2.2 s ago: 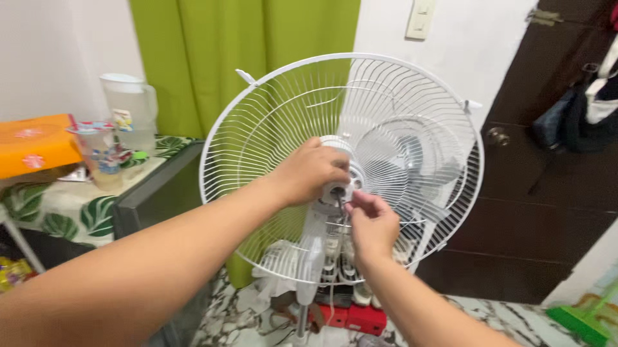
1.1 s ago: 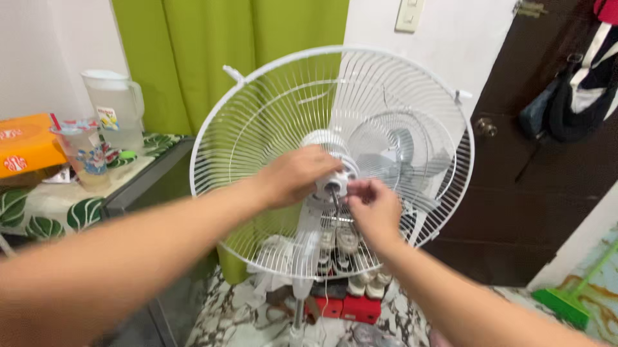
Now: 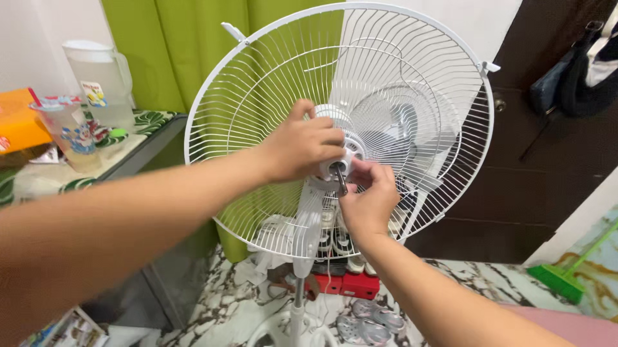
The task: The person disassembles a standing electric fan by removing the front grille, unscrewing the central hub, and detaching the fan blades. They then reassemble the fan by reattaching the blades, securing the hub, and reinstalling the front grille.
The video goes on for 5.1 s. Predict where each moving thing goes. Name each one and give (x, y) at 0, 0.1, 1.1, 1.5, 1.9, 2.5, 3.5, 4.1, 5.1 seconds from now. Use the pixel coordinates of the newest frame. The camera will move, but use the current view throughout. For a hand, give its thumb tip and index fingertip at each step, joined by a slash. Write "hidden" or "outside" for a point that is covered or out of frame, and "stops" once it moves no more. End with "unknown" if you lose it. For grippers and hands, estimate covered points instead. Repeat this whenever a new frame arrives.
white plastic lock nut: (337, 165) (336, 166) (325, 161) (325, 155) (322, 159) (324, 159) (341, 168) stops
left hand: (326, 168)/(337, 160) (322, 165)/(338, 161) (315, 177)/(318, 150) (316, 175)/(323, 152) (311, 167)/(322, 157) (309, 179)/(298, 169) (342, 158)/(330, 183) (357, 209)/(371, 224) (454, 150)/(453, 167)
right hand: (347, 183)/(354, 165) (342, 184)/(353, 169) (340, 170)/(327, 150) (348, 170)/(337, 146) (339, 175)/(340, 155) (341, 166)/(339, 155) (356, 166)/(337, 183) (392, 196)/(373, 201) (479, 159)/(471, 166)

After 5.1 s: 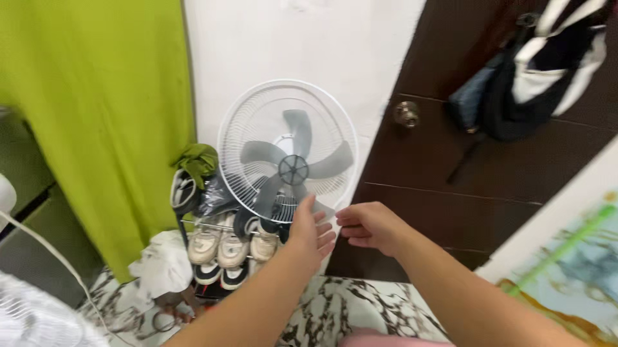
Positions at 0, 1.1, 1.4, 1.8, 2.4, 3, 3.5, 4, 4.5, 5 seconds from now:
gray five-blade fan propeller: (293, 170) (285, 153) (310, 161) (319, 283) outside outside outside outside outside outside
left hand: (310, 196)/(324, 214) (282, 215)/(296, 229) (274, 232)/(272, 240) (264, 331)/(258, 305) outside outside outside outside outside outside
right hand: (344, 212)/(339, 217) (327, 193)/(326, 190) (352, 196)/(348, 193) (364, 326)/(374, 292) outside outside unknown

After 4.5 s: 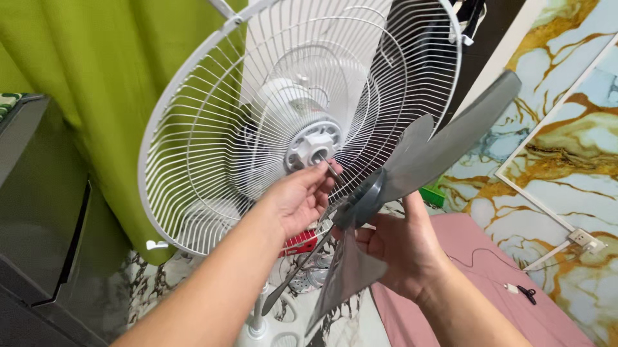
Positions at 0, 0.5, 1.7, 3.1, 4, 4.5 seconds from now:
gray five-blade fan propeller: (362, 200) (351, 196) (338, 191) (344, 175) (325, 171) (312, 166)
left hand: (322, 163)/(332, 167) (324, 169)/(332, 175) (310, 158)/(321, 179) (224, 117)/(286, 152) (290, 164)/(284, 135) (316, 187)/(293, 162)
right hand: (405, 173)/(341, 217) (381, 173)/(328, 218) (368, 163)/(329, 208) (368, 155)/(338, 207) (337, 175)/(347, 169) (330, 173)/(314, 170)

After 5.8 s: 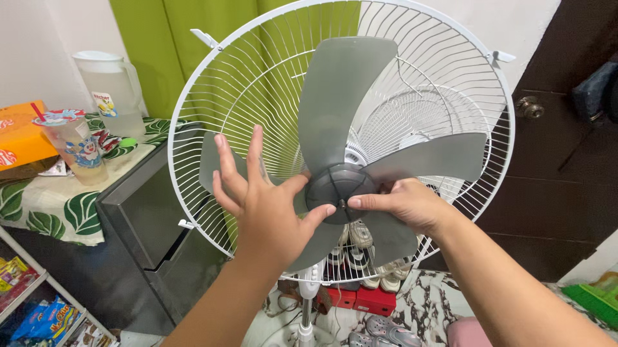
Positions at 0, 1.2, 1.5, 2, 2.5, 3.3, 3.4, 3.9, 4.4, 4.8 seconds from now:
gray five-blade fan propeller: (340, 193) (336, 196) (328, 194) (319, 193) (316, 196) (301, 199) (299, 198) (295, 196) (307, 194) (298, 200)
white standing fan with rear grille: (338, 156) (338, 156) (338, 156) (338, 156) (330, 151) (286, 166) (288, 167) stops
left hand: (331, 211)/(307, 184) (327, 215)/(306, 174) (325, 220)/(295, 183) (334, 210)/(282, 194) (326, 198)/(281, 193) (307, 201)/(274, 195) (306, 202)/(274, 194) (304, 201)/(277, 189) (315, 200)/(286, 178) (304, 206)/(274, 210)
right hand: (355, 203)/(351, 188) (347, 207)/(343, 193) (361, 210)/(357, 195) (496, 139)/(492, 122) (458, 108)/(441, 122) (339, 129)/(326, 106) (346, 129)/(331, 105) (355, 131)/(347, 106) (357, 131)/(349, 104) (358, 139)/(344, 104)

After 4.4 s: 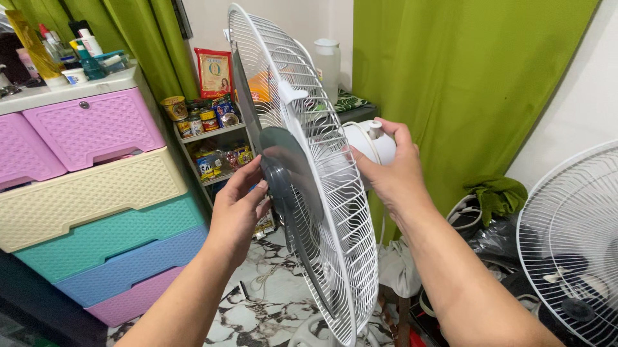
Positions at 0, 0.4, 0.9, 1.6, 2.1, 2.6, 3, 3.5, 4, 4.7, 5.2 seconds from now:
gray five-blade fan propeller: (276, 180) (272, 182) (253, 184) (271, 191) stops
white front fan grille: (587, 243) (587, 243) (587, 243) (587, 243) (587, 243) (587, 243) (587, 243) (587, 243) (606, 240) outside outside
gray blade cap: (577, 309) (577, 309) (577, 309) (577, 309) (577, 309) (577, 309) (606, 310) outside outside outside outside
left hand: (263, 184)/(263, 158) (255, 183)/(250, 176) (258, 208)/(247, 206) (310, 272)/(305, 257) outside (569, 333)/(566, 342) (563, 344)/outside (611, 290)/(584, 282) outside outside outside
right hand: (348, 152)/(375, 125) (343, 159)/(370, 122) (377, 221)/(388, 200) (421, 279)/(393, 269) outside/(572, 302) (595, 316)/(582, 307) (559, 343)/(547, 322) (610, 325)/(607, 321) outside outside outside

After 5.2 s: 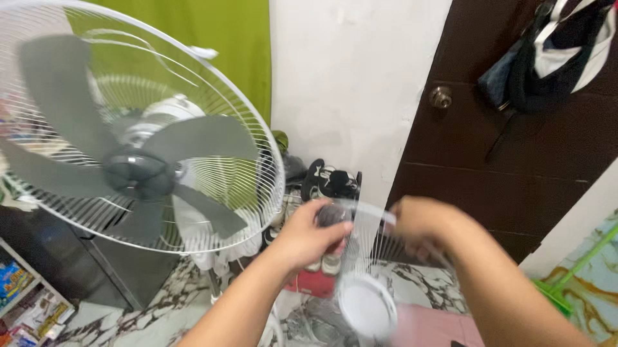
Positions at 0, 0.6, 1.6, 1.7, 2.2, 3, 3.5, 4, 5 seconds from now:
gray five-blade fan propeller: (138, 173) (138, 173) (138, 173) (138, 173) (138, 173) (141, 184) (153, 182) (148, 185) (146, 185)
white front fan grille: (368, 305) outside outside outside outside outside (107, 345) (97, 345) outside
gray blade cap: (331, 216) outside (90, 232) (107, 228) (108, 206) (86, 202) (61, 199) (98, 199) (71, 202)
left hand: (350, 226)/(346, 210) outside/(220, 339) (23, 345)/(70, 292) (27, 327)/(76, 265) (50, 296)/(98, 216) (62, 288)/(69, 175) (79, 284)/(90, 178) (68, 286)/(86, 178) (64, 287)/(84, 180)
right hand: (386, 228)/(387, 227) outside (117, 234)/(139, 213) (134, 229)/(151, 213) (121, 217)/(155, 203) (107, 213)/(127, 200) (93, 209)/(100, 189) (119, 207)/(143, 199) (103, 210)/(115, 192)

